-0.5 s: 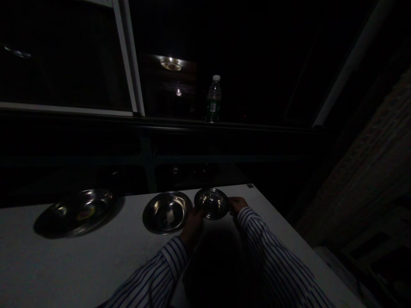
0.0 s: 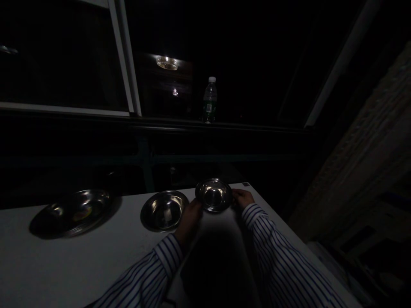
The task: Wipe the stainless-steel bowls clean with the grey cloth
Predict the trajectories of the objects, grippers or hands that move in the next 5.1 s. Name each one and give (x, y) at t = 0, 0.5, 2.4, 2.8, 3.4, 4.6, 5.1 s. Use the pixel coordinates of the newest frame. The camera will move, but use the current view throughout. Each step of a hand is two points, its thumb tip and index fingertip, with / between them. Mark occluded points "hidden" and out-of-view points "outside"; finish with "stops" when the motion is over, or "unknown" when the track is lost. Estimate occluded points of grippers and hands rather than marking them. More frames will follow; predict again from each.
stainless-steel bowl: (214, 195) (191, 192) (166, 212) (166, 212) (168, 211) (202, 204) (207, 202)
right hand: (230, 190)/(229, 191) (209, 186)/(209, 187) (185, 201)/(187, 201) stops

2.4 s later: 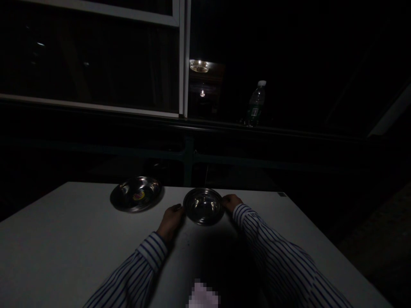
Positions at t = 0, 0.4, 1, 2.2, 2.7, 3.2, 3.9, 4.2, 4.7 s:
stainless-steel bowl: (204, 206) (204, 206) (204, 206) (239, 206) (241, 204) stops
grey cloth: hidden hidden hidden hidden hidden (239, 257) (234, 256) (229, 252) (228, 245)

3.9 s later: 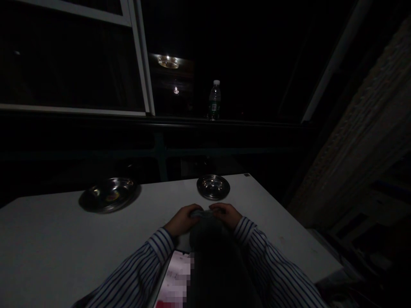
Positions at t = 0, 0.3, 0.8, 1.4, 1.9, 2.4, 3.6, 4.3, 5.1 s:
stainless-steel bowl with yellow sticker: (109, 195) (109, 195) (109, 195) (109, 195) (109, 195) (109, 195) (111, 197) (109, 192) (137, 185)
grey cloth: (207, 228) (203, 227) (204, 223) (202, 228) (205, 228) (180, 227) hidden hidden hidden
left hand: (202, 220)/(205, 211) (199, 211)/(199, 210) (194, 216)/(192, 209) (184, 226)/(184, 217) (153, 240)/(156, 239) (119, 229)/(124, 232) (84, 202)/(91, 203) (78, 198)/(84, 196) (112, 193)/(112, 196)
right hand: (209, 213)/(208, 210) (208, 213)/(207, 212) (211, 212)/(211, 209) (213, 228)/(210, 216) (208, 227)/(205, 218) (166, 222)/(163, 218) (134, 190)/(138, 189) (136, 185)/(139, 185) (163, 177)/(165, 177)

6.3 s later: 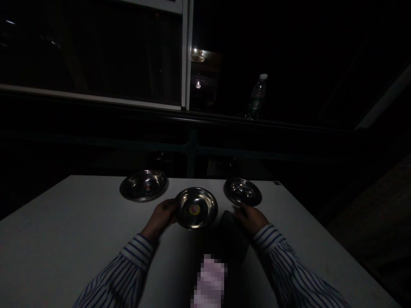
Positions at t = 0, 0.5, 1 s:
grey cloth: (233, 235) (234, 236) (235, 224)
left hand: (179, 204)/(179, 202) (180, 211)/(180, 210) (181, 213)/(184, 211)
right hand: (235, 212)/(234, 204) (235, 224)/(237, 224) (243, 210)/(245, 213)

